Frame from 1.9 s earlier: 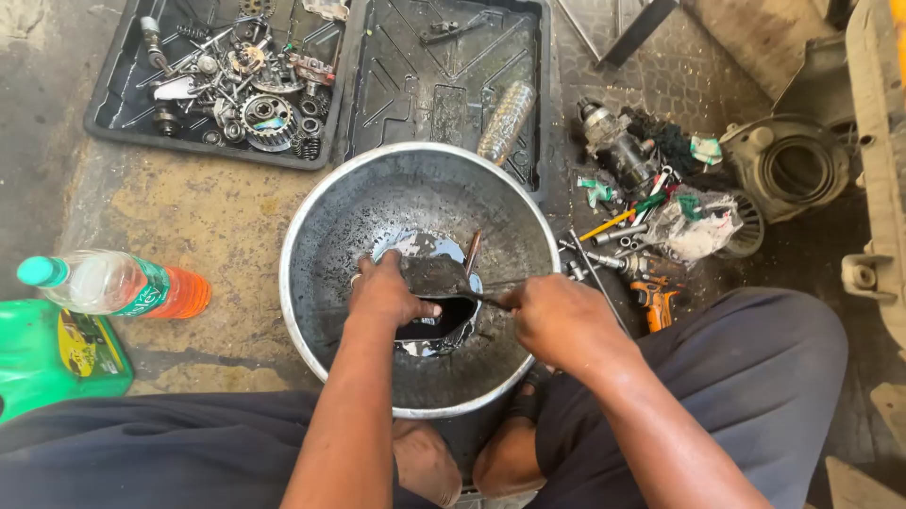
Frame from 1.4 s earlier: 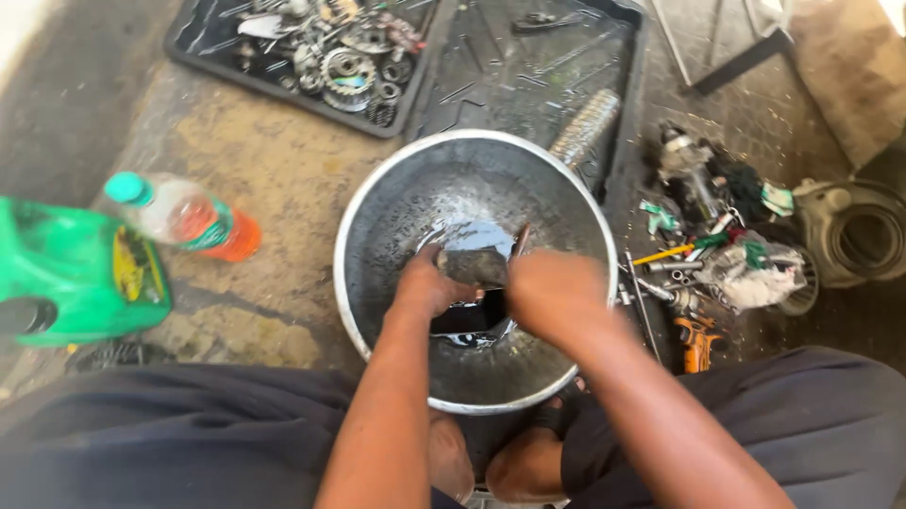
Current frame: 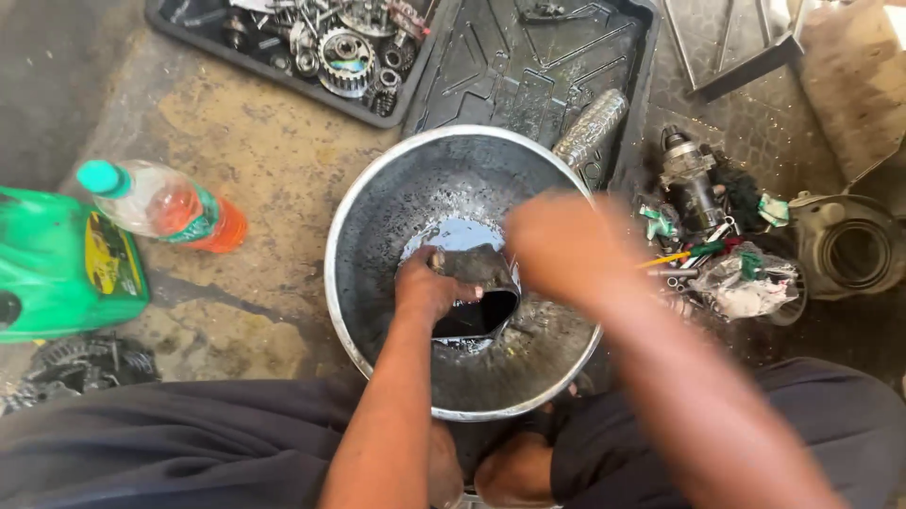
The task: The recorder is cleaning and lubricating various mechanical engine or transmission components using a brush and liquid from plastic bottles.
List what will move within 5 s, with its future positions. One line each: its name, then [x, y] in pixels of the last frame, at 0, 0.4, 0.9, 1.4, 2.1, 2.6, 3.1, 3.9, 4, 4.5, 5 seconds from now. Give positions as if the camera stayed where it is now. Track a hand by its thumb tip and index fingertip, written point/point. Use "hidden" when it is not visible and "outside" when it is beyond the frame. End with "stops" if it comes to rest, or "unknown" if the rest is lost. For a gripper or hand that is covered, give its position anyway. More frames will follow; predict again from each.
black metal engine cover: [476, 294] [475, 297] [479, 297] [482, 287] [478, 288] [473, 289] [456, 263] [478, 245] [477, 247] [487, 247] [490, 252]
thin dark metal scraper blade: hidden hidden hidden [534, 249] [525, 254] [523, 308] [494, 327] stops
small black scouring pad: hidden hidden hidden hidden hidden hidden hidden [488, 233] [499, 212] [508, 241] [502, 251]
left hand: [478, 294]/[432, 253] [477, 299]/[430, 255] [486, 297]/[434, 254] [490, 295]/[436, 253] [485, 295]/[432, 253] [453, 301]/[419, 248] [421, 261]/[412, 232] [477, 271]/[463, 209] [464, 266]/[465, 212] [483, 272]/[467, 212] [473, 272]/[473, 220]
right hand: [529, 255]/[524, 251] [526, 254]/[525, 253] [541, 259]/[545, 259] [565, 248]/[568, 241] [557, 251]/[560, 247] [546, 318]/[546, 307] [535, 288]/[534, 282] [495, 245]/[481, 225] [493, 239]/[481, 222] [507, 249]/[508, 236] [501, 258]/[492, 243]

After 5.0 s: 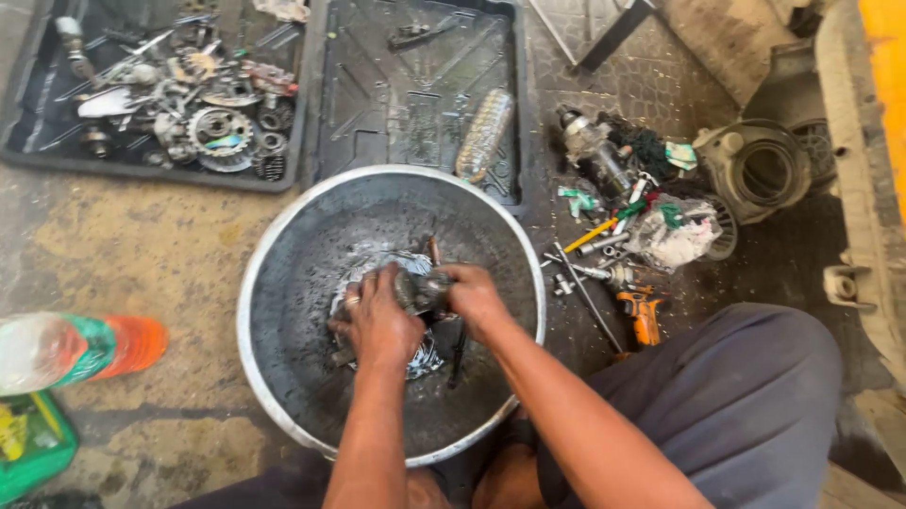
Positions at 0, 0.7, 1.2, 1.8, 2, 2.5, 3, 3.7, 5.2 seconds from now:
black metal engine cover: [420, 294] [410, 295] [410, 293] [410, 304] [401, 326] [431, 290] [433, 329] [423, 291] [447, 305]
small black scouring pad: [439, 283] [415, 251] [439, 274] [471, 306] [482, 325] [475, 339] stops
left hand: [408, 321]/[393, 266] [395, 322]/[384, 268] [389, 316]/[385, 266] [382, 310]/[380, 261] [352, 310]/[354, 269] [390, 297]/[339, 261] [367, 288]/[330, 271] [382, 301]/[353, 267] [414, 298]/[400, 289]
right hand: [438, 292]/[425, 278] [415, 272]/[409, 262] [429, 266]/[424, 258] [484, 315]/[475, 298] [501, 324]/[488, 295] [487, 301]/[473, 286] [483, 319]/[473, 311] [476, 299]/[485, 239] [489, 340]/[517, 274]

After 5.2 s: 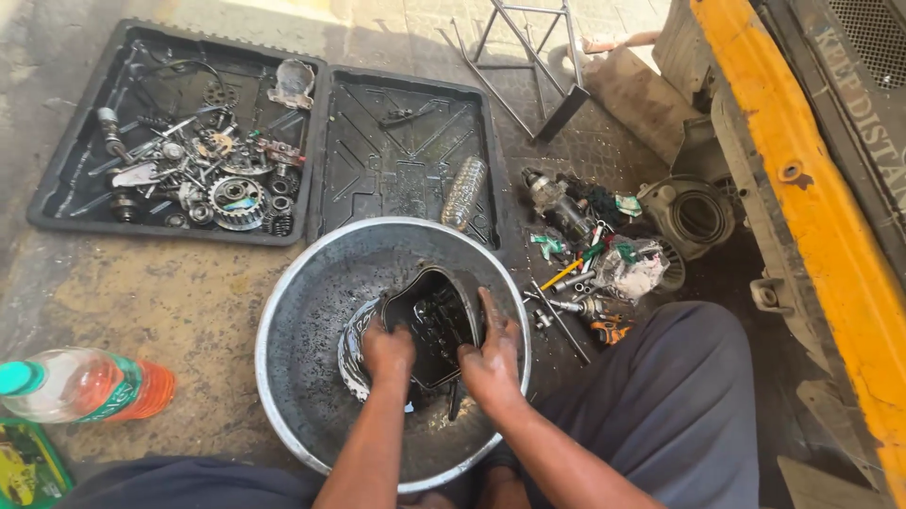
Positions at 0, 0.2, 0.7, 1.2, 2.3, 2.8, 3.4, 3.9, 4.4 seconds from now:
black metal engine cover: [430, 325] [443, 312] [426, 321] [428, 322] [370, 324] [361, 311] [378, 298] [393, 312] [395, 324]
clear ribbed plastic bottle with green cap: [464, 194] [464, 194] [464, 194] [464, 194] [464, 194] [469, 172] [503, 156] [513, 185] [499, 194]
left hand: [401, 324]/[389, 318] [434, 346]/[413, 333] [414, 300]/[426, 295] [359, 298]/[401, 309] [373, 324]/[355, 334] [342, 295]/[320, 315] [379, 306]/[373, 288] [390, 314]/[385, 278] [389, 299]/[356, 256]
right hand: [468, 350]/[488, 289] [477, 346]/[484, 277] [455, 376]/[425, 320] [462, 363]/[433, 326] [466, 220]/[462, 214] [457, 174]/[466, 182] [466, 209]/[476, 157] [474, 230]/[485, 182] [463, 242]/[471, 194]

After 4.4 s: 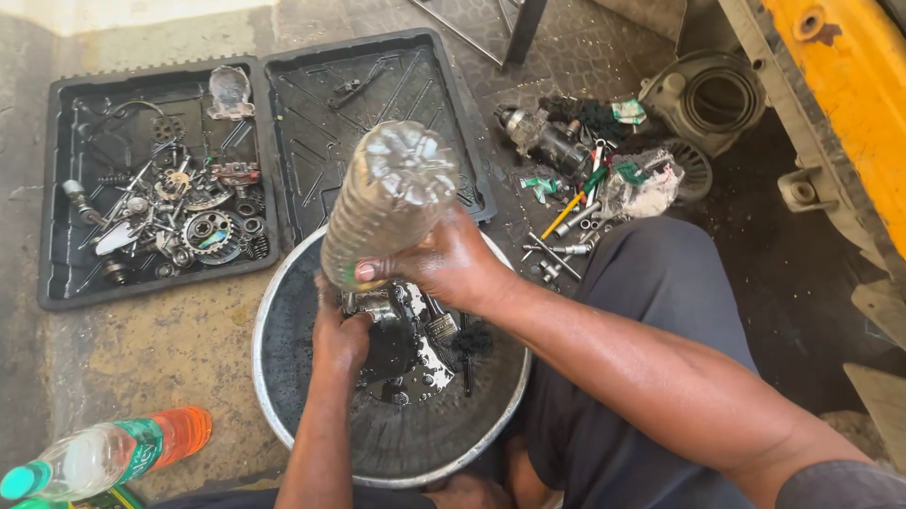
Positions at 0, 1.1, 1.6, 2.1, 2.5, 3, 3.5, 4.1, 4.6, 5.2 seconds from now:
black metal engine cover: [382, 334] [376, 329] [373, 333] [375, 316] [373, 318] [371, 321] [358, 303] [381, 333] [379, 316] [330, 301]
clear ribbed plastic bottle with green cap: [388, 202] [385, 206] [404, 191] [421, 165] [421, 169] [404, 181] [431, 162] [389, 219] [418, 188] [440, 158]
left hand: [366, 313]/[324, 277] [357, 301]/[350, 310] [363, 308]/[355, 300] [357, 309]/[358, 301] [349, 309]/[345, 301] [324, 274]/[330, 298] [305, 277]/[318, 314] [358, 290]/[355, 290] [345, 285]/[345, 285] [326, 314]/[320, 304]
right hand: [360, 274]/[364, 210] [358, 282]/[369, 195] [371, 265]/[382, 178] [387, 225]/[410, 154] [389, 234]/[399, 168] [372, 259]/[385, 174] [396, 229]/[408, 159] [366, 288]/[371, 201] [387, 250]/[402, 171] [404, 223]/[405, 163]

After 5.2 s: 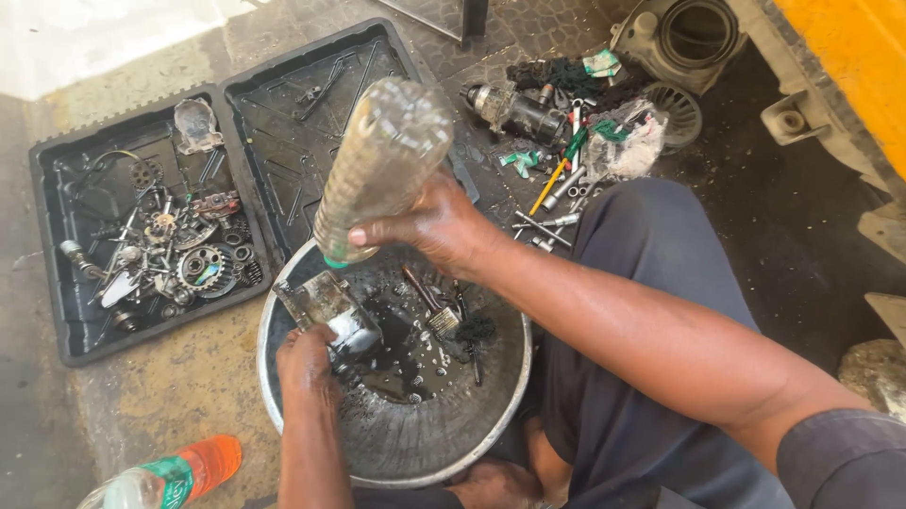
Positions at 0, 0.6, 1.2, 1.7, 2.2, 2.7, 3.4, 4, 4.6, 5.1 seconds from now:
black metal engine cover: [333, 317] [376, 329] [381, 336] [386, 322] [396, 334] [386, 328] [391, 348] [387, 328] [383, 325] [360, 314]
clear ribbed plastic bottle with green cap: [379, 170] [365, 197] [343, 225] [369, 198] [360, 229] [372, 208] [355, 241] [369, 213] [375, 199] [379, 190]
left hand: [330, 330]/[324, 320] [357, 296]/[356, 292] [348, 316]/[352, 323] [348, 302]/[355, 311] [365, 302]/[375, 306] [369, 302]/[365, 302] [361, 312]/[358, 310] [375, 331]/[373, 315] [356, 303]/[358, 302] [367, 317]/[355, 298]
right hand: [360, 240]/[356, 178] [354, 260]/[354, 187] [346, 294]/[339, 224] [358, 262]/[358, 188] [353, 293]/[350, 222] [361, 274]/[368, 190] [346, 309]/[344, 214] [358, 279]/[364, 188] [360, 264]/[363, 184] [362, 260]/[364, 179]

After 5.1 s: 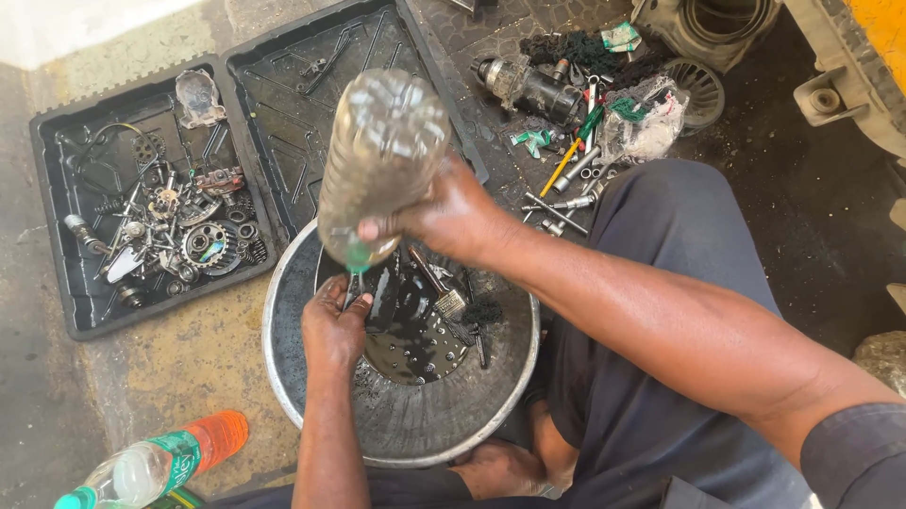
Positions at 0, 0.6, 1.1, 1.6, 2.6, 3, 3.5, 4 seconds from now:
black metal engine cover: [361, 294] [380, 302] [363, 294] [358, 285] [347, 295] stops
clear ribbed plastic bottle with green cap: [379, 167] [380, 166] [395, 122] [392, 121] [364, 157] [381, 147] [362, 175] [368, 157]
left hand: [368, 297]/[357, 278] [349, 271]/[355, 285] [353, 273]/[337, 310] [351, 288]/[344, 282] [289, 276]/[303, 274] [271, 284]/[291, 269] [273, 278]/[299, 258] [271, 279]/[300, 257]
right hand: [361, 239]/[364, 155] [363, 234]/[362, 159] [368, 187]/[382, 113] [371, 185]/[388, 109] [357, 230]/[364, 137] [371, 209]/[377, 138] [343, 252]/[347, 160] [343, 227]/[358, 140]

